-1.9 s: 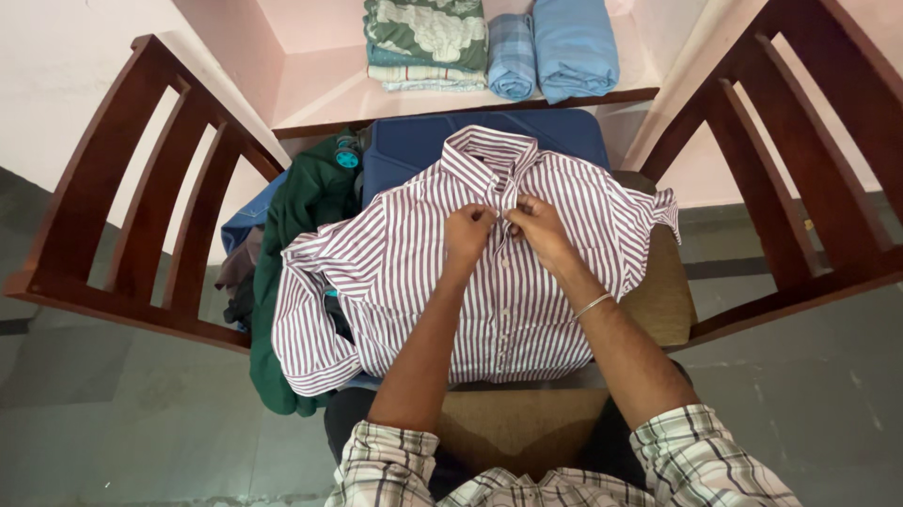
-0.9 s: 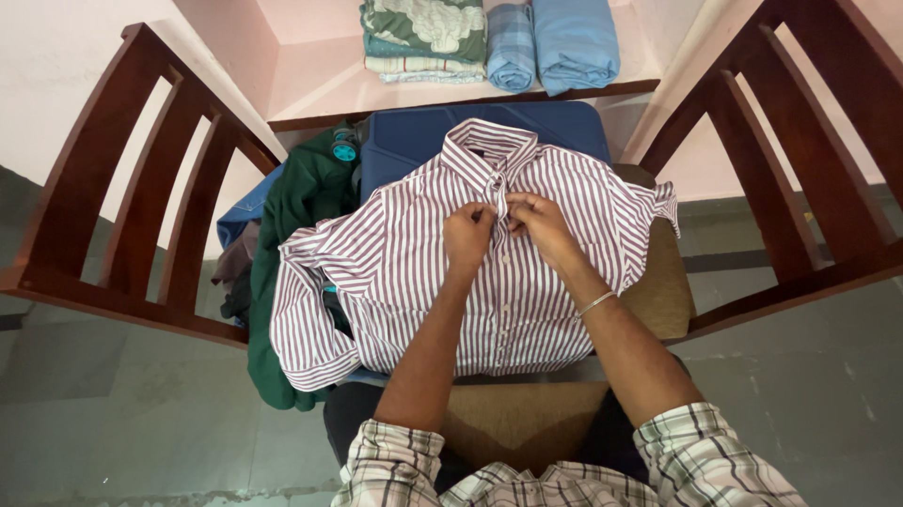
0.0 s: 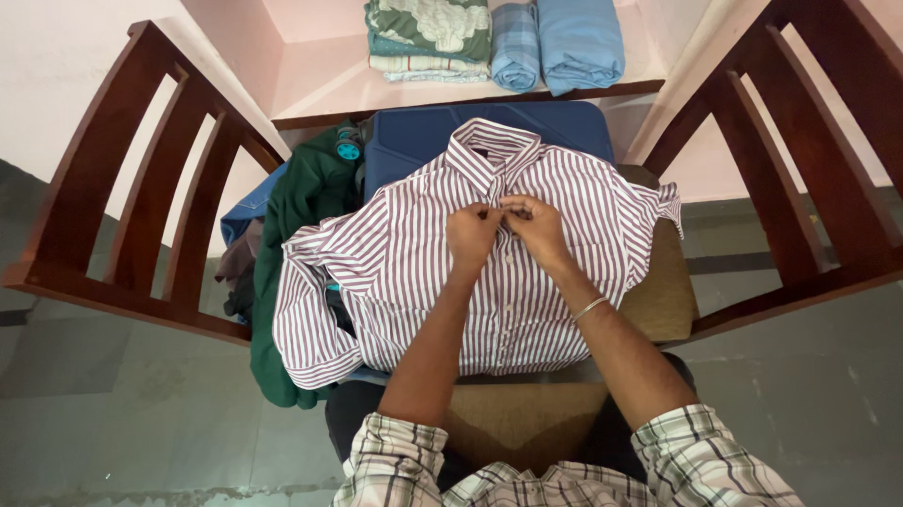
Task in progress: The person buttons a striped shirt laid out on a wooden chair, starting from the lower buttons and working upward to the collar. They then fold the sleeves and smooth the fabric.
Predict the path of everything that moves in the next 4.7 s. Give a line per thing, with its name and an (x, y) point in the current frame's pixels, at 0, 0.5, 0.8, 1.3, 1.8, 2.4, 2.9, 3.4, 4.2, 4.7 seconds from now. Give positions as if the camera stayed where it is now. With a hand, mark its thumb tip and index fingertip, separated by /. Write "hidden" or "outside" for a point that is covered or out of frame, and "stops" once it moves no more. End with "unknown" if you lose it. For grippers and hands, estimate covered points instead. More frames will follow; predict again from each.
left hand: (496, 209)/(490, 209) (496, 210)/(494, 210) (498, 207)/(493, 213) (499, 210)/(492, 217) (501, 211)/(490, 219) (498, 213)/(495, 216) (499, 215)/(494, 205) (512, 237)/(523, 225) (494, 198)/(497, 196) (497, 185)/(493, 185)
right hand: (505, 215)/(500, 201) (504, 214)/(508, 197) (502, 211)/(510, 207) (504, 220)/(511, 210) (506, 214)/(510, 201) (507, 212)/(511, 208) (513, 210)/(511, 204) (520, 181)/(537, 181) (536, 186)/(542, 170) (533, 186)/(540, 172)

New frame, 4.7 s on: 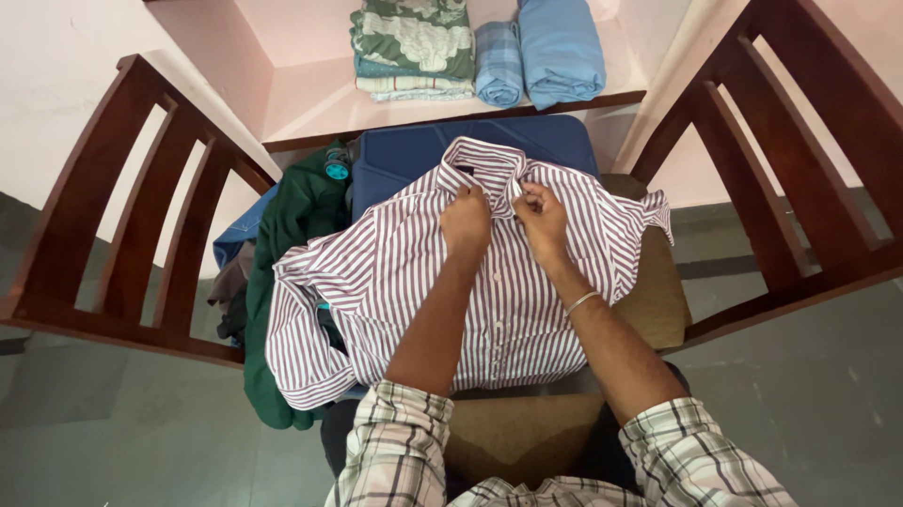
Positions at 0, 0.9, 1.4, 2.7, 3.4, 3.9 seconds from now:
left hand: (480, 199)/(476, 199) (481, 190)/(475, 185) (487, 192)/(482, 191) (496, 207)/(496, 204) stops

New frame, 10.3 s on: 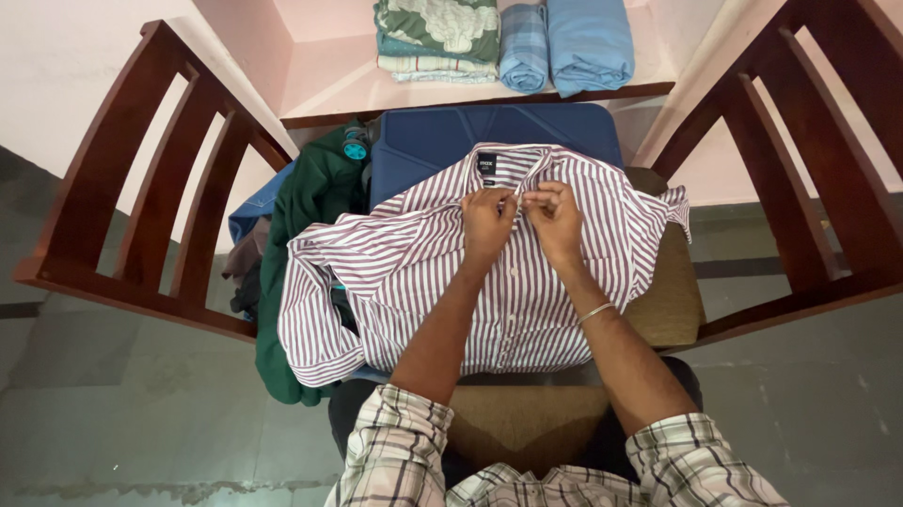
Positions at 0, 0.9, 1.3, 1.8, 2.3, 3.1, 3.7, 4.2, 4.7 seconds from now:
maroon and white striped shirt: (495, 273) (493, 276) (494, 276) (498, 274) (505, 250) (490, 199) (505, 209) (505, 209) (493, 218)
left hand: (516, 197)/(512, 194) (509, 202)/(513, 193) (505, 195)/(507, 181) (452, 193)/(444, 174) (419, 153)/(415, 153) (381, 59)/(372, 52) (487, 226)/(467, 191) (473, 222)/(453, 189) (462, 221)/(446, 191)
right hand: (531, 201)/(539, 185) (521, 208)/(521, 188) (526, 202)/(530, 187) (578, 183)/(573, 171) (567, 153)/(572, 147) (563, 62)/(567, 31) (529, 236)/(540, 201) (717, 203)/(715, 202) (704, 217)/(690, 220)

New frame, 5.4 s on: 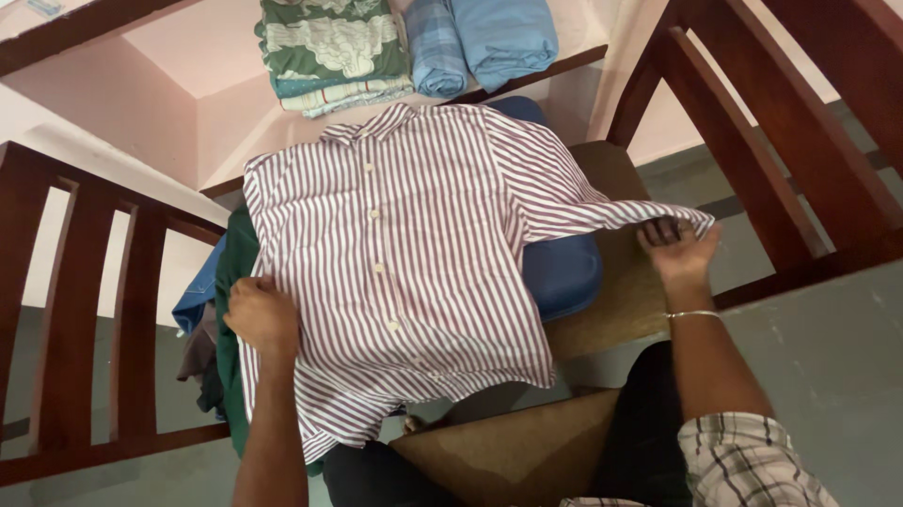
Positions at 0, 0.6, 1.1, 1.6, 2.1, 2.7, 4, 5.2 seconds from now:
maroon and white striped shirt: (388, 265) (387, 267) (396, 268) (394, 266) (391, 264) (394, 270) (393, 280) (424, 272)
left hand: (266, 279)/(262, 286) (420, 251)/(428, 245) (571, 241)/(571, 235) (564, 217)/(567, 213) (563, 241)/(572, 229) (575, 278)/(586, 258) (309, 360)/(294, 326) (237, 398)/(239, 374)
right hand: (708, 221)/(678, 214) (629, 223)/(614, 214) (666, 172)/(650, 165) (675, 212)/(662, 205) (671, 189)/(659, 192) (688, 206)/(686, 204) (528, 253)/(504, 228) (528, 270)/(522, 230)

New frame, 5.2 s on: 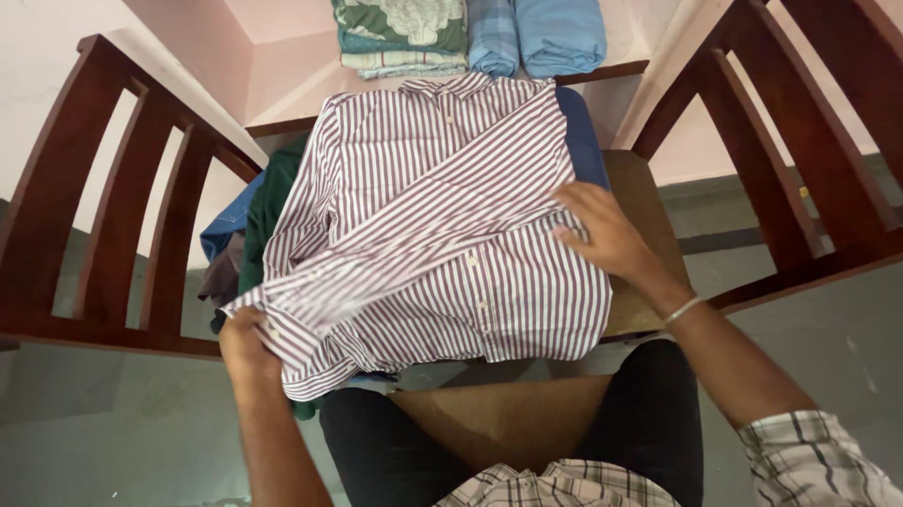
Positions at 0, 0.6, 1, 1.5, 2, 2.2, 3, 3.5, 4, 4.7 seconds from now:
maroon and white striped shirt: (451, 230) (465, 230) (479, 227) (471, 229) (469, 227) (470, 228) (461, 230) (463, 216) (458, 229) (455, 237)
left hand: (260, 311)/(263, 292) (287, 310)/(288, 305) (309, 309)/(309, 300) (295, 309)/(297, 296) (292, 314)/(294, 301) (298, 319)/(300, 308) (296, 332)/(294, 310) (300, 310)/(293, 292) (346, 321)/(350, 303) (340, 327)/(335, 300)
right hand: (555, 230)/(556, 194) (592, 188)/(593, 159) (556, 214)/(541, 190) (501, 241)/(485, 226) (489, 235)/(491, 226) (514, 247)/(513, 239) (528, 157)/(536, 131) (423, 280)/(416, 254) (362, 339)/(361, 305) (361, 319)/(354, 307)

